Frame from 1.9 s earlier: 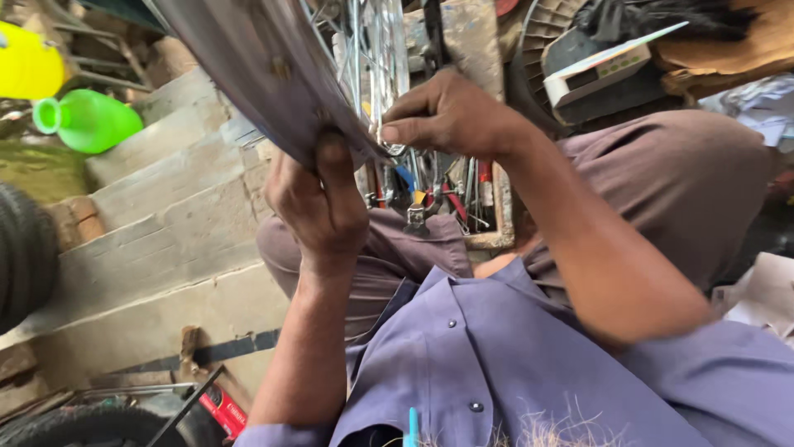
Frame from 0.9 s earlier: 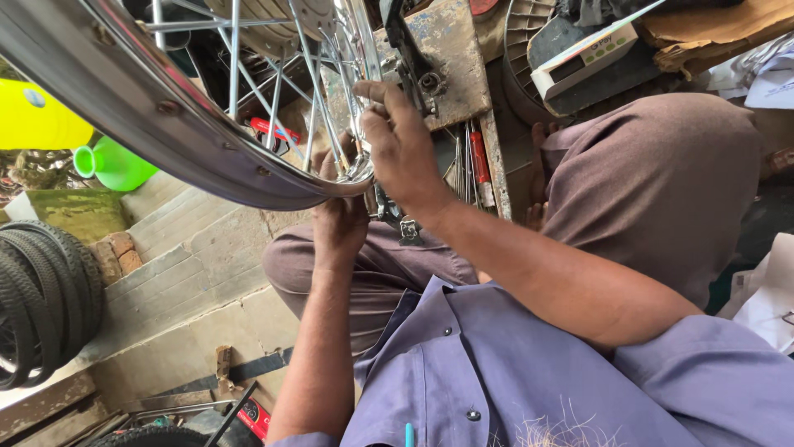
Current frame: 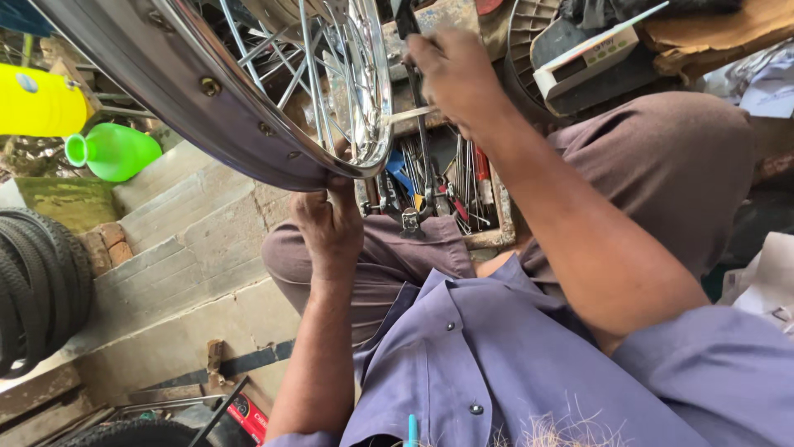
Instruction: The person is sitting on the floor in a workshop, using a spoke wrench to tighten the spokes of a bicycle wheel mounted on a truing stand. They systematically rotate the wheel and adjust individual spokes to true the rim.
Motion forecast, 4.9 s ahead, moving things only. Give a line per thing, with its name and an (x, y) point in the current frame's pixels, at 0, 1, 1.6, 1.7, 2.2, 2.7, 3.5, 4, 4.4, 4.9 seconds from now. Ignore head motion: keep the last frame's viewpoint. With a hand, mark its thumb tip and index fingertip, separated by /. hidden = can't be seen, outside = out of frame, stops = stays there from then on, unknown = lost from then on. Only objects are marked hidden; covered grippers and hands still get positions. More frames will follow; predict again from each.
chrome spoked wheel: (242, 75) (261, 76) (227, 60) (226, 63) (230, 61) (226, 73) (224, 86) (221, 83) (219, 84) (264, 8)
small metal spoke wrench: (409, 114) (400, 134) (405, 115) (406, 112) (410, 96) (383, 122) (397, 106) (397, 114) (400, 118) (402, 107)
left hand: (339, 172)/(343, 147) (347, 168)/(351, 151) (307, 161)/(324, 175) (314, 167)/(332, 187) (339, 136)/(356, 129) (339, 130)/(358, 120) (344, 137)/(345, 110) (356, 127)/(341, 90) (357, 131)/(359, 112) (356, 112)/(363, 100)
right hand: (396, 38)/(394, 52) (383, 139)/(376, 125) (365, 26)/(369, 76) (371, 46)/(376, 76) (406, 86)/(412, 67) (379, 115)/(385, 105) (407, 87)/(400, 85) (401, 88)/(389, 85) (422, 92)/(411, 86) (406, 86)/(401, 71)

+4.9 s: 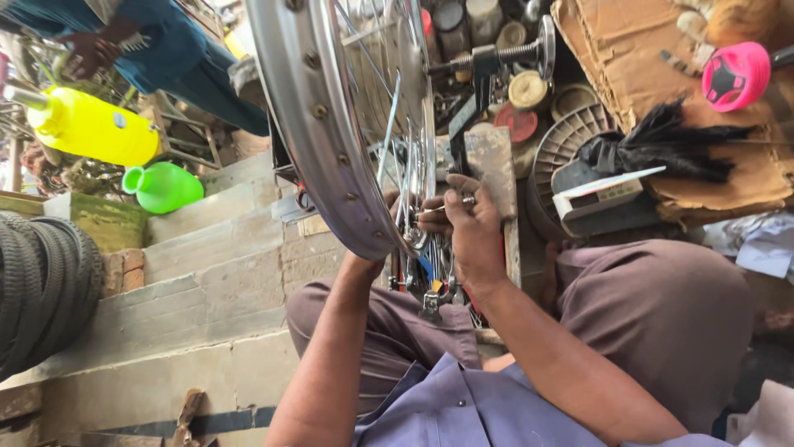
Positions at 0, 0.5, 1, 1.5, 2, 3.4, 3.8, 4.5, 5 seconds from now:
chrome spoked wheel: (347, 112) (352, 101) (373, 105) (374, 107) (366, 117) (315, 156) (313, 162) (325, 169) (327, 172)
small metal spoke wrench: (444, 207) (438, 207) (438, 208) (439, 200) (435, 198) (435, 226) (482, 202) (464, 208) (460, 210)
left hand: (401, 202)/(408, 194) (409, 208)/(401, 213) (410, 214)/(400, 193) (410, 209)/(402, 191) (405, 209)/(403, 201) (369, 209)/(389, 204) (393, 225)/(394, 210) (374, 214)/(393, 206) (366, 217)/(381, 189)
right hand: (452, 192)/(449, 179) (447, 194)/(439, 183) (435, 203)/(430, 195) (448, 185)/(441, 178) (439, 184)/(432, 173) (443, 210)/(436, 199) (498, 179)/(490, 174) (479, 186)/(471, 185) (474, 187)/(467, 184)

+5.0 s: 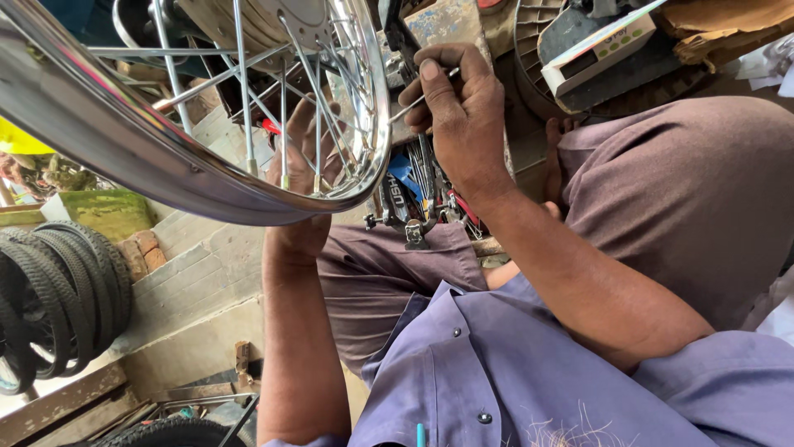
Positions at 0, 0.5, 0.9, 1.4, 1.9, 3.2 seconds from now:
small metal spoke wrench: (416, 103) (374, 123) (393, 103) (373, 125) (401, 90) (378, 142)
left hand: (284, 147)/(307, 101) (323, 138)/(339, 128) (335, 141)/(344, 121) (320, 147)/(339, 136) (343, 153)/(339, 116) (330, 139)/(342, 131)
right hand: (427, 63)/(418, 61) (344, 139)/(350, 126) (359, 97)/(365, 88) (337, 129)/(352, 135) (372, 85)/(377, 91) (390, 92)/(384, 91)

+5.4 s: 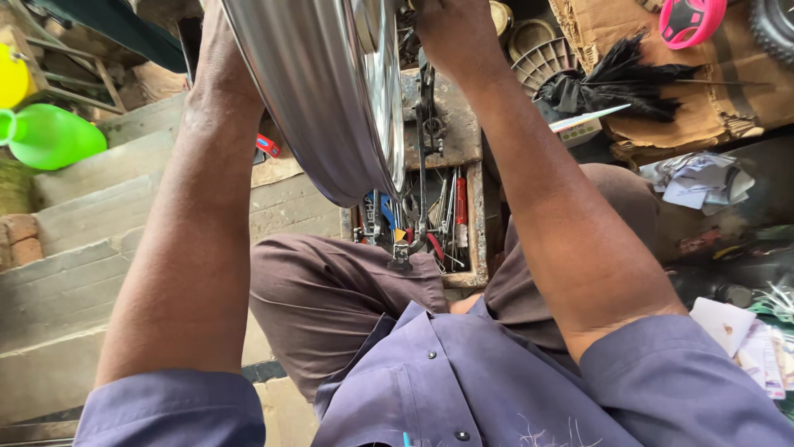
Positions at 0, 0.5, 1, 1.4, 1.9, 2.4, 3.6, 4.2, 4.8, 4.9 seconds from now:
chrome spoked wheel: (325, 81) (332, 88) (342, 86) (363, 72) outside outside (375, 45) (344, 90) (328, 106) (329, 107)
small metal spoke wrench: hidden hidden hidden hidden hidden hidden (446, 116) (436, 109) (424, 114) (425, 115)
left hand: outside (313, 16)/outside (336, 29)/outside (328, 57)/(316, 4) (338, 165)/(336, 142) outside (326, 8)/outside (322, 58)/(311, 32) (372, 192)/(366, 182) (373, 191)/(366, 181)

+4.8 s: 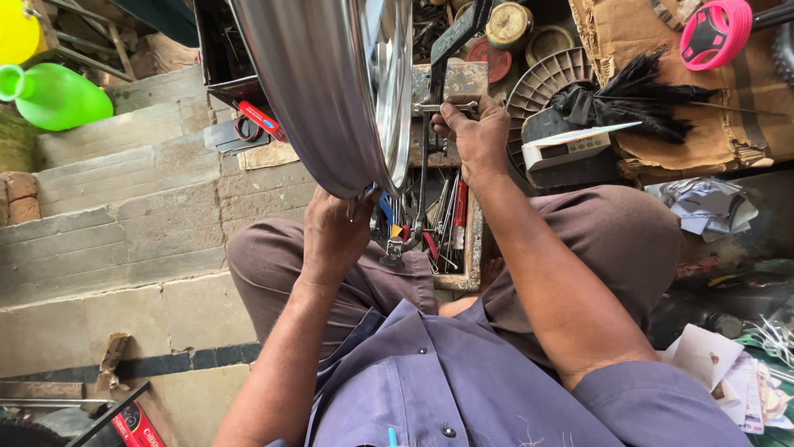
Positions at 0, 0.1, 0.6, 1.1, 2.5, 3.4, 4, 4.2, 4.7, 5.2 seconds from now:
chrome spoked wheel: (333, 84) (334, 85) (327, 87) (326, 92) (311, 78) (256, 65) (252, 72) (258, 73) (259, 72) (269, 81)
small metal spoke wrench: (444, 107) (445, 108) (446, 107) (442, 108) (437, 110) (423, 139) (409, 162) (392, 157) (421, 142) (407, 167)
left hand: (375, 192)/(369, 181) (376, 192)/(370, 179) (370, 191)/(363, 181) (323, 153)/(325, 169) (316, 180)/(318, 171) (344, 109)/(357, 114) (336, 105)/(359, 88) (337, 107)/(364, 90) (337, 108)/(354, 94) (330, 102)/(358, 101)
right hand: (444, 102)/(447, 98) (444, 103)/(447, 99) (440, 102)/(445, 100) (438, 103)/(443, 100) (435, 106)/(439, 104) (432, 125)/(424, 109) (420, 147)/(406, 129) (409, 136)/(401, 118) (438, 122)/(430, 114) (411, 165)/(405, 152)

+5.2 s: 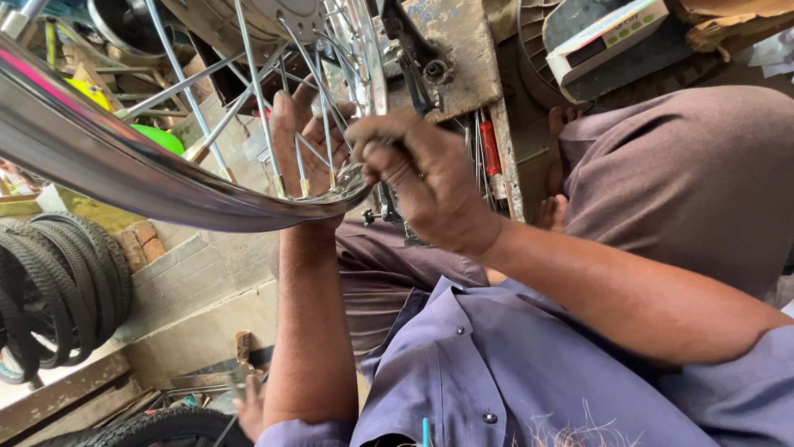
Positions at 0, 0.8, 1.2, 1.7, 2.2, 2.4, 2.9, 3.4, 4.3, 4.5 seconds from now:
chrome spoked wheel: (205, 102) (209, 109) (207, 111) (208, 112) stops
small metal spoke wrench: (360, 155) (365, 148) (367, 144) (355, 153) (392, 174) (389, 162) (380, 136) (367, 141) (368, 155) (366, 131)
left hand: (271, 101)/(317, 80) (266, 109)/(316, 88) (265, 109)/(313, 85) (271, 110)/(311, 88) (281, 108)/(310, 84) (281, 101)/(310, 78) (286, 103)/(317, 83) (287, 97)/(318, 83) (292, 97)/(318, 76) (294, 92)/(325, 82)
right hand: (364, 151)/(352, 139) (363, 160)/(349, 154) (388, 122)/(382, 110) (376, 98)/(362, 86) (347, 220)/(336, 190) (374, 163)/(355, 135) (405, 100)/(380, 99) (377, 94)/(357, 85) (388, 136)/(373, 109) (378, 71)/(360, 78)

